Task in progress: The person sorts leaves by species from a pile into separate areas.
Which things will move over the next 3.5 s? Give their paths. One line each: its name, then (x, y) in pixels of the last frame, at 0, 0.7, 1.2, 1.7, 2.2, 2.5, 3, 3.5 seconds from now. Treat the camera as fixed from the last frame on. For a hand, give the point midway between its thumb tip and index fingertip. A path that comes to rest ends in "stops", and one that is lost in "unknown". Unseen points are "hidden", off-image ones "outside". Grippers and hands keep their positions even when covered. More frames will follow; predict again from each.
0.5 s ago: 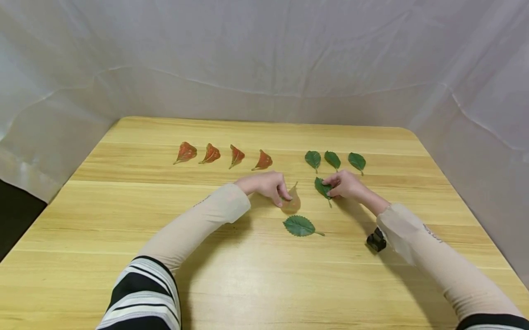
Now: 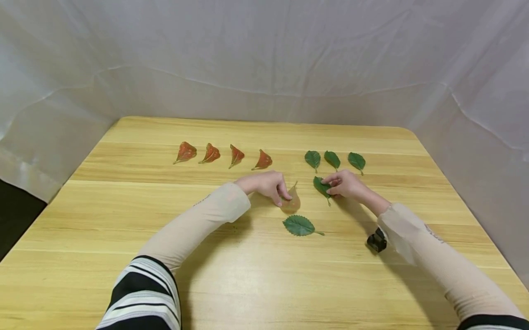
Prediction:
red leaf with pale underside: (291, 202) (291, 202) (291, 202) (291, 202) (292, 201) (294, 200) (297, 183) (280, 174)
left hand: (287, 203) (287, 203) (286, 201) (286, 201) (287, 202) (290, 199) (290, 182) (283, 168)
right hand: (327, 187) (325, 191) (315, 206) (306, 225) (304, 230) (304, 230) unknown

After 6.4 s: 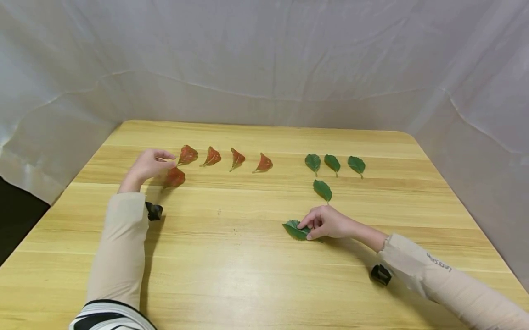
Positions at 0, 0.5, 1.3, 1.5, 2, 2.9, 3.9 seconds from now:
broad green leaf: (298, 230) (298, 230) (298, 230) (298, 231) (299, 230) (300, 226) (347, 187)
left hand: (178, 161) (204, 164) (250, 193) (257, 199) (265, 214) (266, 222) (266, 223)

